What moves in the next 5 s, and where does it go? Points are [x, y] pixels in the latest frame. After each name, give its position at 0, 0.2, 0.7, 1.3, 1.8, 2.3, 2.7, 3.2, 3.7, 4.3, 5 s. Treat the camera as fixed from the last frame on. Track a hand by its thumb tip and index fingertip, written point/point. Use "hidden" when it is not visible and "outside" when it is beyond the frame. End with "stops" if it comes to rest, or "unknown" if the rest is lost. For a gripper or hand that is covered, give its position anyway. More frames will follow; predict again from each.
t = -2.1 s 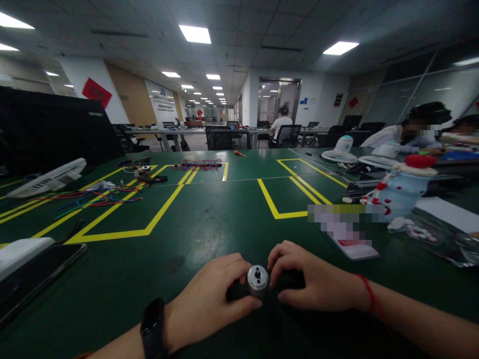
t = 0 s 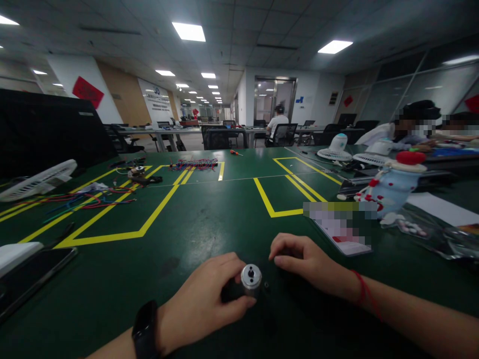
small dark metal ring: [266, 286] [264, 290] [249, 275] [251, 275] [251, 275] [267, 291] [271, 290] [251, 270] [251, 275] [251, 275] [266, 286]
right hand: [273, 262]/[271, 264] [272, 292]/[266, 284] [254, 276]/[248, 274] [268, 277]/[272, 279] [257, 266]/[257, 265] [272, 294]/[268, 288] [276, 270]/[271, 269] [255, 272]/[252, 267] [273, 250]/[280, 257] [257, 273]/[250, 260] [273, 293]/[270, 289]

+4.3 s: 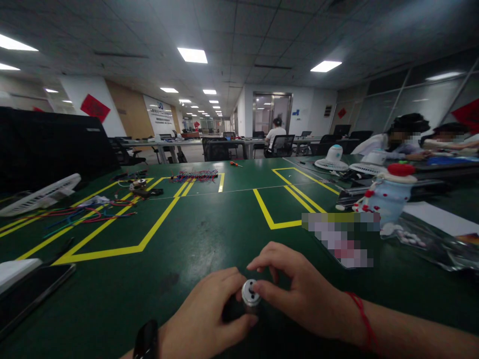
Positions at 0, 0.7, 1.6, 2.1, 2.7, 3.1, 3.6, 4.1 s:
small dark metal ring: [251, 289] [267, 302] [259, 278] [253, 288] stops
right hand: [257, 288]/[250, 275] [273, 309]/[271, 305] [263, 284]/[260, 281] [263, 284]/[256, 281] [268, 267]/[266, 264] [266, 278]/[265, 276] [279, 290]/[271, 291] [258, 288]/[252, 283]

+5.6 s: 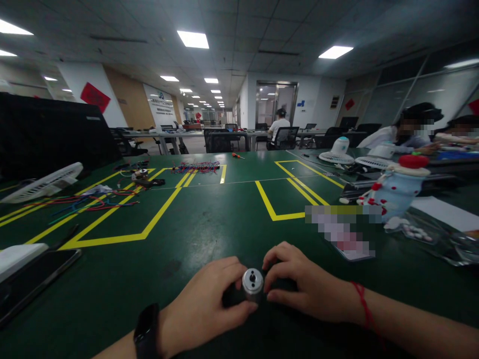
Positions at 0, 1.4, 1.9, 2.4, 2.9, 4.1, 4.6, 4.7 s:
small dark metal ring: [265, 295] [253, 273] [252, 279] [252, 279] [267, 287] [258, 268] [254, 278] [254, 278]
right hand: [272, 300]/[269, 294] [257, 276]/[254, 272] [273, 245]/[272, 249] [260, 273]/[259, 268] [270, 290]/[268, 285] [261, 275]/[261, 266] [274, 243]/[270, 247] [279, 234]/[276, 244]

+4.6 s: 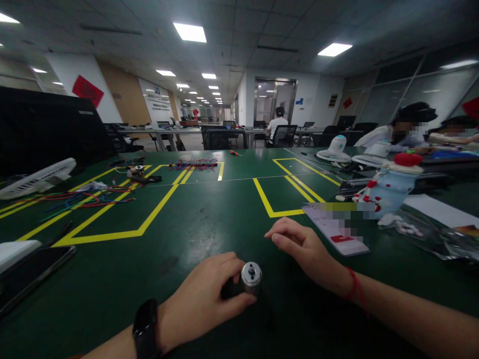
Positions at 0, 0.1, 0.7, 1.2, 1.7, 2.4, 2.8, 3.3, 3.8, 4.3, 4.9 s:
small dark metal ring: [251, 272] [251, 272] [251, 268] [262, 289] [250, 273] [250, 273] [250, 273] [250, 271] [267, 289] [270, 289] [253, 265]
right hand: [272, 238]/[267, 242] [276, 229]/[273, 239] [253, 264]/[255, 266] [267, 292]/[264, 289] [271, 257]/[269, 260] [257, 266]/[253, 258] [272, 242]/[272, 248] [253, 272]/[253, 268] [273, 298]/[269, 289] [273, 277]/[271, 272] [253, 271]/[251, 267]

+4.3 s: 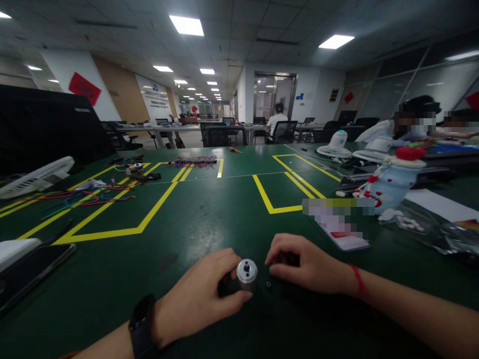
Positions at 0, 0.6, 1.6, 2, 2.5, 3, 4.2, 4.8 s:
small dark metal ring: [268, 284] [250, 261] [250, 268] [263, 272] [266, 282] [250, 264] [251, 257] [268, 281]
right hand: [272, 273]/[270, 267] [251, 266]/[249, 263] [258, 268]/[252, 257] [266, 275]/[264, 271] [272, 241]/[270, 245] [253, 268]/[250, 263] [253, 260]/[252, 260] [269, 269]/[267, 263]

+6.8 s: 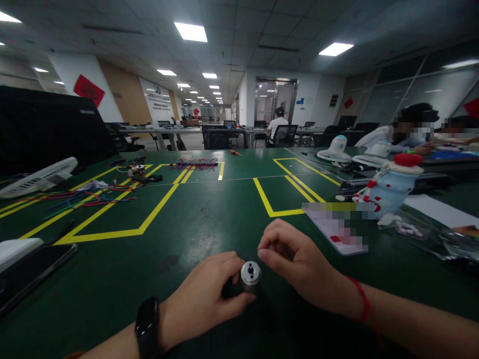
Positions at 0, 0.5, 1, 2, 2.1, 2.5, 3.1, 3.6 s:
small dark metal ring: [259, 251] [268, 286] [268, 287] [250, 271] [250, 271] [250, 271] [266, 280] [268, 282]
right hand: [261, 255]/[262, 256] [271, 273]/[270, 271] [272, 299]/[266, 284] [270, 244]/[265, 240] [270, 243]/[267, 242] [267, 259]/[264, 258] [271, 284]/[267, 279] [277, 237]/[274, 237]

